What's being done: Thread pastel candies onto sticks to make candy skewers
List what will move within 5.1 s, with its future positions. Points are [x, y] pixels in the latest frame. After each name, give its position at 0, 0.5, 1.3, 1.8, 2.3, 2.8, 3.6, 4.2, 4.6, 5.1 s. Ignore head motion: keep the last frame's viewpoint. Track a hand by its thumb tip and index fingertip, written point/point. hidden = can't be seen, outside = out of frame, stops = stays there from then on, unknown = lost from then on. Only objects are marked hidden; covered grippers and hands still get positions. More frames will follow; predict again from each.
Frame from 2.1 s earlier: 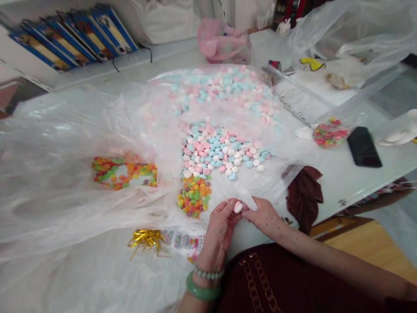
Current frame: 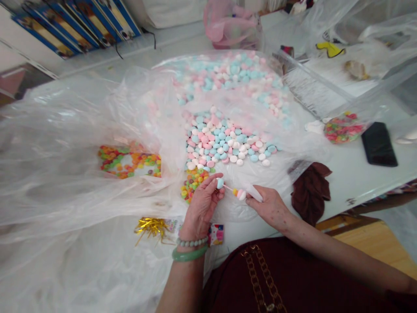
candy skewer: [239, 194] [239, 193] [241, 194] [237, 192] [243, 192] [240, 194] [234, 201] [234, 199] [234, 199] [239, 192]
bundle of white sticks: [254, 193] [253, 191] [255, 189] [246, 184] [260, 188] [256, 188] [250, 196] [250, 196] [254, 194] [255, 189]
blue pastel candy: [220, 183] [226, 184] [232, 186] [231, 188] [238, 189] [234, 191] [227, 198] [228, 196] [229, 196] [235, 190]
green gummy ring: hidden hidden hidden hidden hidden hidden [216, 194] [220, 195] [223, 195] [230, 187]
left hand: [220, 179]/[222, 175] [225, 180]/[229, 177] [229, 185]/[233, 181] [231, 190]/[233, 183] [210, 203]/[211, 204] [208, 196]/[209, 196] [218, 191]/[218, 192] [220, 193]/[221, 195] [222, 193]/[224, 192] [230, 185]/[233, 186]
right hand: [247, 199]/[250, 203] [247, 198]/[248, 202] [250, 200]/[251, 200] [241, 196]/[244, 197] [252, 200]/[254, 199] [248, 202]/[251, 201] [243, 207]/[245, 209] [240, 204]/[245, 208] [249, 207]/[249, 208] [246, 199]/[249, 201]

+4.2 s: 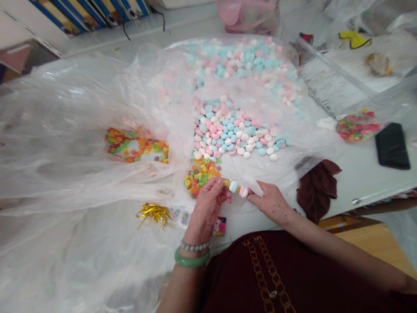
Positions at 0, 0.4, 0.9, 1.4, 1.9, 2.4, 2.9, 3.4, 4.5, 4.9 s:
candy skewer: [239, 190] [240, 189] [245, 182] [268, 166] [267, 167] [266, 167] [264, 167] [263, 168] [259, 170] [244, 192]
bundle of white sticks: [255, 187] [259, 186] [261, 180] [288, 168] [286, 168] [286, 168] [284, 168] [283, 170] [279, 170] [263, 188]
blue pastel candy: [234, 186] [234, 186] [241, 181] [266, 163] [264, 163] [264, 163] [261, 164] [260, 165] [256, 167] [240, 189]
green gummy ring: [227, 183] [229, 184] [237, 177] [262, 159] [261, 159] [261, 158] [257, 159] [256, 160] [252, 163] [234, 186]
white pastel candy: hidden hidden hidden hidden [243, 171] [234, 180] [228, 179] [227, 182] [226, 189] [225, 187]
left hand: [227, 181]/[227, 185] [229, 182]/[230, 181] [236, 175]/[239, 176] [244, 159]/[245, 157] [244, 174]/[244, 169] [228, 167]/[227, 167] [230, 182]/[231, 179] [221, 181]/[220, 173] [227, 193]/[229, 189] [222, 196]/[226, 185]
right hand: [246, 194]/[250, 199] [253, 198]/[254, 199] [252, 190]/[255, 192] [273, 177]/[276, 179] [271, 177]/[275, 177] [271, 177]/[274, 176] [269, 179]/[272, 178] [268, 179]/[271, 178] [265, 182]/[269, 181] [255, 201]/[259, 202]

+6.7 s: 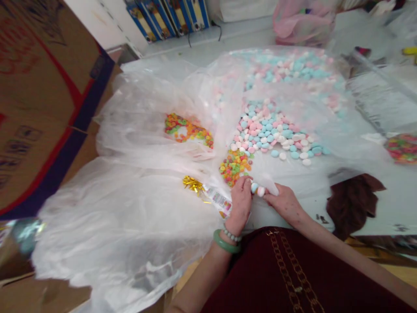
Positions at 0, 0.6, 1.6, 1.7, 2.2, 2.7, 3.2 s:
candy skewer: [257, 190] [228, 210] [190, 227] [193, 226] [188, 214] [179, 241] [189, 229]
bundle of white sticks: [270, 187] [250, 207] [202, 213] [205, 211] [208, 203] [192, 224] [201, 213]
blue pastel candy: [254, 188] [227, 209] [189, 228] [193, 227] [187, 214] [178, 242] [188, 229]
green gummy ring: [235, 197] [221, 207] [184, 228] [187, 227] [182, 214] [174, 243] [183, 230]
white pastel candy: [249, 183] [216, 205] [180, 228] [183, 228] [176, 213] [168, 243] [178, 231]
translucent plastic sheet: [117, 222] [75, 256] [98, 236] [100, 234] [125, 213] [131, 221] [128, 228]
left hand: [248, 180]/[255, 181] [172, 224]/[161, 217] unknown
right hand: [262, 196]/[264, 199] [241, 221]/[246, 221] [204, 232]/[205, 228] [207, 231]/[208, 227] [204, 221]/[206, 219] [196, 245]/[194, 243] [203, 231]/[204, 231]

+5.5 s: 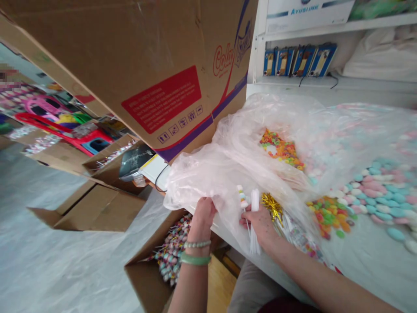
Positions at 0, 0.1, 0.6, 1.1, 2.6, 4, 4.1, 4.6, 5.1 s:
candy skewer: [242, 197] [242, 197] [241, 198] [244, 189] [239, 185] stops
bundle of white sticks: [255, 207] [256, 206] [255, 206] [259, 201] [318, 249] [294, 218] [295, 217] [294, 211] [304, 200]
blue pastel candy: [242, 197] [242, 196] [241, 197] [243, 188] [244, 184] stops
green gummy ring: [241, 192] [241, 193] [240, 192] [241, 185] [245, 180] stops
white pastel candy: [240, 188] [240, 189] [239, 189] [241, 181] stops
translucent plastic sheet: [205, 178] [206, 179] [202, 182] [199, 191] [209, 188] stops
gold twist ties: [272, 206] [272, 206] [272, 206] [272, 206] [272, 206] [279, 201] [280, 200] [276, 197] [276, 197]
stack of printed candy wrappers: [296, 235] [296, 235] [296, 235] [296, 235] [307, 247] [295, 210] [296, 210] [301, 218] [307, 227]
left hand: [217, 195]/[218, 201] [212, 207]/[208, 216] [226, 204]/[230, 195] [221, 213]/[217, 201] [300, 248]/[297, 236] [279, 208]/[282, 195] [281, 209]/[283, 195] [270, 183]/[272, 186] [277, 174]/[279, 173]
right hand: [242, 215]/[247, 210] [242, 214]/[247, 209] [242, 213]/[247, 209] [244, 203]/[249, 199] [323, 256]/[319, 245] [306, 226]/[298, 216] [307, 226]/[299, 216] [304, 220]/[295, 215] [310, 207]/[303, 200]

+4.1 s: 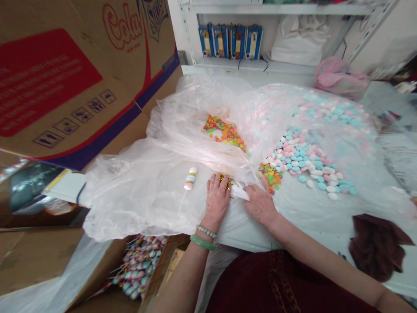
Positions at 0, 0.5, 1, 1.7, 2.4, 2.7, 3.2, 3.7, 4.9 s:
candy skewer: [190, 179] [190, 179] [190, 179] [190, 179] [187, 181] [182, 174] stops
bundle of white sticks: [240, 193] [237, 188] [244, 176] [241, 158] [230, 176] [242, 201] [279, 203] [327, 196] [345, 187]
white pastel candy: [194, 170] [194, 170] [194, 170] [194, 170] [190, 175] [183, 171] [185, 166] stops
translucent plastic sheet: [145, 191] [145, 191] [149, 187] [248, 149] stops
stack of printed candy wrappers: [241, 186] [245, 192] [249, 198] [247, 190] stops
single white stick: hidden hidden hidden hidden hidden hidden hidden [295, 201] [337, 197]
left hand: [228, 190]/[228, 177] [214, 169]/[218, 171] [220, 160]/[223, 158] [216, 200]/[208, 184] [197, 187]/[202, 180] [186, 179]/[182, 177] [277, 198]/[269, 206] [287, 173]/[284, 185] [312, 205]/[316, 209]
right hand: [249, 197]/[244, 190] [244, 193]/[238, 191] [248, 181]/[243, 177] [242, 167]/[238, 162] [233, 187]/[227, 181] [241, 223]/[238, 214] [273, 220]/[273, 220] [312, 203]/[311, 200] [332, 191]/[328, 185]

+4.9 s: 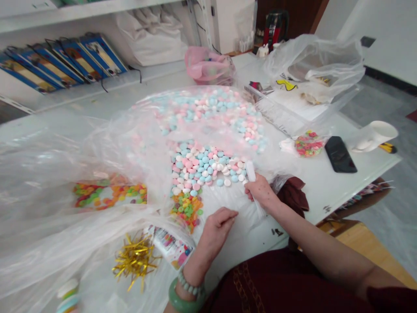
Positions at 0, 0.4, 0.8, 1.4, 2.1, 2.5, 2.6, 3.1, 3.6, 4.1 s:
bundle of white sticks: [251, 176] [255, 182] [255, 189] [258, 190] [259, 188] [258, 189] [257, 189] [233, 212] [231, 211] [226, 209]
single white stick: [250, 190] [254, 200] [254, 205] [256, 206] [257, 205] [255, 204] [254, 205] [221, 216] [223, 217] [225, 219]
white pastel candy: hidden [231, 197] [231, 197] [233, 198] [235, 198] [236, 197] [232, 199] [204, 208] [209, 210] hidden
left hand: [232, 218]/[239, 218] [228, 243]/[236, 236] [209, 198]/[211, 195] [229, 203]/[233, 196] [235, 201]/[234, 199] [236, 207]/[240, 198] [231, 206]/[234, 198] [204, 206]/[206, 199] [210, 208]/[213, 201] [222, 209]/[227, 213]
right hand: [244, 187]/[241, 181] [243, 194]/[242, 185] [245, 202]/[243, 193] [247, 200]/[247, 194] [248, 198]/[248, 192] [249, 200]/[247, 193] [248, 201]/[246, 195] [231, 223]/[228, 225] [230, 222]/[228, 224] [226, 215]/[225, 221]

